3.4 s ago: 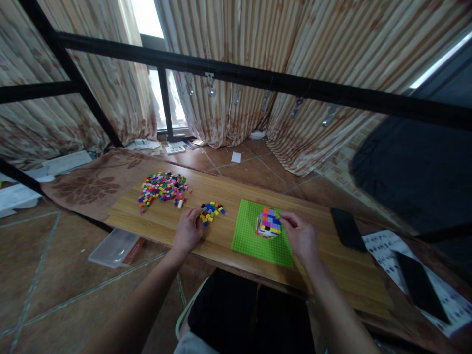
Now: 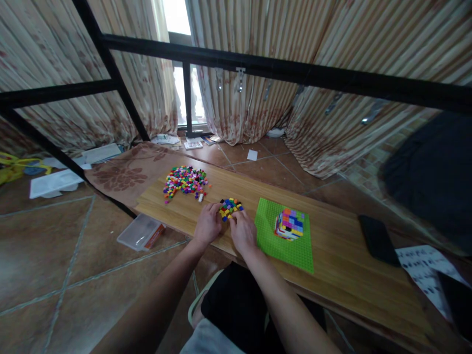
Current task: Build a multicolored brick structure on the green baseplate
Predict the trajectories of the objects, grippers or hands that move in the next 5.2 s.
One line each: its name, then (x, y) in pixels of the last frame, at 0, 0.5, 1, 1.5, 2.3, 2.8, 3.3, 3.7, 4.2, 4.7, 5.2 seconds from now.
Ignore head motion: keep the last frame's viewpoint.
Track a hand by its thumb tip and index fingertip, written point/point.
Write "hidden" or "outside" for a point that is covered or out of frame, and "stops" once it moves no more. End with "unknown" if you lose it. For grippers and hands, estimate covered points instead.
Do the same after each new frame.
yellow brick: (231, 215) (252, 219) (277, 223) (307, 228) (302, 223) stops
right hand: (232, 219)/(229, 219) (240, 232)/(233, 229) (226, 235)/(222, 238) (307, 230)/(304, 228) (304, 223)/(298, 222) (307, 227)/(296, 222) (306, 227)/(296, 222) (313, 233)/(307, 224) (248, 247)/(240, 242) (243, 214)/(240, 208) (241, 210)/(237, 205)

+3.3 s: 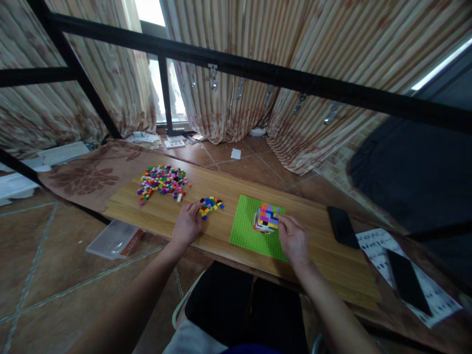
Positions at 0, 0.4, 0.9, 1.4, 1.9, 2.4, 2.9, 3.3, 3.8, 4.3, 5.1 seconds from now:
blue brick: hidden (221, 207) (221, 207) (221, 207) (221, 207) (227, 225) (262, 233) (278, 218) (276, 216) stops
right hand: (280, 221)/(272, 217) (286, 226)/(281, 218) (227, 245)/(219, 241) (223, 213)/(220, 207) (221, 209)/(218, 204) (228, 224)/(226, 221) (266, 234)/(264, 231) (281, 220)/(277, 219) (279, 219)/(275, 219) (280, 224)/(272, 218) (257, 244)/(248, 236)

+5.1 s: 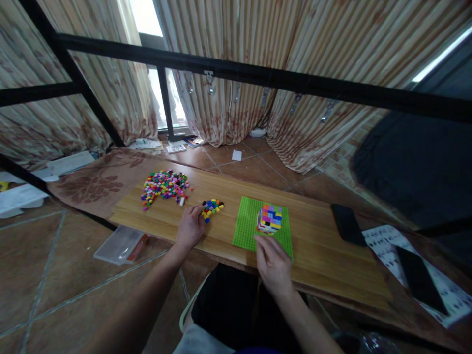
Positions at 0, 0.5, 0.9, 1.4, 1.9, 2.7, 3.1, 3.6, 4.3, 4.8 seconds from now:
dark blue brick: (207, 220) (207, 220) (206, 222) (227, 232) (291, 230) (281, 216) stops
right hand: (261, 245)/(252, 237) (225, 232)/(219, 229) (207, 223)/(209, 220) (226, 235)/(222, 232) (293, 232)/(286, 228) (281, 218)/(279, 218) (281, 217)/(279, 214) (279, 216)/(279, 214) (246, 235)/(242, 233) (227, 215)/(221, 209)

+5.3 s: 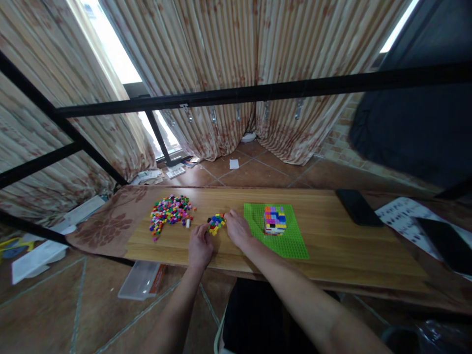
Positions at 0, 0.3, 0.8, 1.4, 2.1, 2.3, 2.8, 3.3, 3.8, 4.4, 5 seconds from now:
yellow brick: (223, 223) (224, 224) (276, 236) (285, 224) stops
yellow brick: hidden hidden hidden hidden hidden hidden hidden hidden hidden (225, 228) (227, 239)
right hand: (228, 220)/(223, 221) (228, 225)/(223, 227) (278, 238)/(272, 237) (285, 222)/(281, 225) (287, 227)/(279, 224) (287, 227)/(278, 224) (293, 227)/(283, 221) (246, 252)/(237, 250) (223, 228)/(221, 223) (225, 230)/(223, 230) (231, 241)/(224, 238)

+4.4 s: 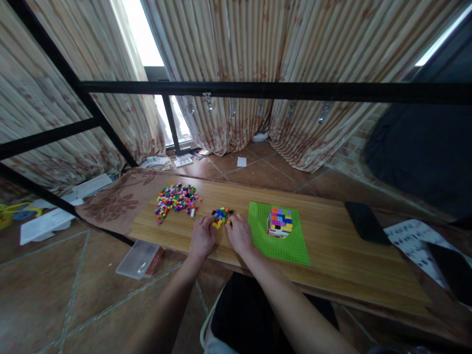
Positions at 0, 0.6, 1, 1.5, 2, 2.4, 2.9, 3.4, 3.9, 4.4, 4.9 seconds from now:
yellow brick: (229, 222) (231, 233) (257, 244) (302, 233) (293, 226) (293, 226) (293, 226) (292, 225) (290, 224) (292, 230) (292, 230)
right hand: (228, 224)/(226, 224) (234, 235)/(227, 232) (259, 247)/(254, 244) (306, 237)/(300, 236) (295, 230)/(291, 229) (293, 227)/(294, 227) (293, 227)/(294, 225) (291, 224)/(289, 224) (295, 234)/(282, 225) (303, 230)/(297, 214) (294, 235)/(290, 224)

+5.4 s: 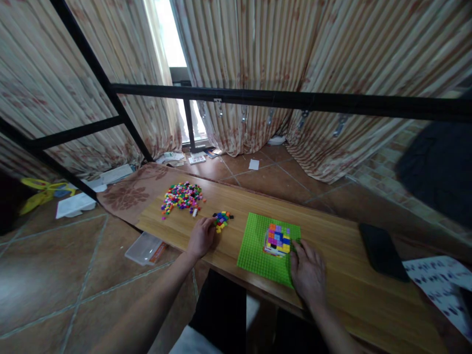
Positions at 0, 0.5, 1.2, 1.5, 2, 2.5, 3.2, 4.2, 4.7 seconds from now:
dark blue brick: (215, 222) (220, 226) (279, 236) (278, 234) (280, 236) hidden hidden hidden hidden
small brick: hidden hidden hidden hidden hidden hidden hidden (219, 221) (247, 227)
left hand: (214, 228)/(219, 221) (223, 229)/(225, 226) (280, 239)/(286, 236) (279, 239)/(286, 234) (279, 238)/(286, 234) (276, 239)/(281, 236) (223, 236)/(223, 230) (219, 225)/(223, 224) (246, 229)/(250, 230)

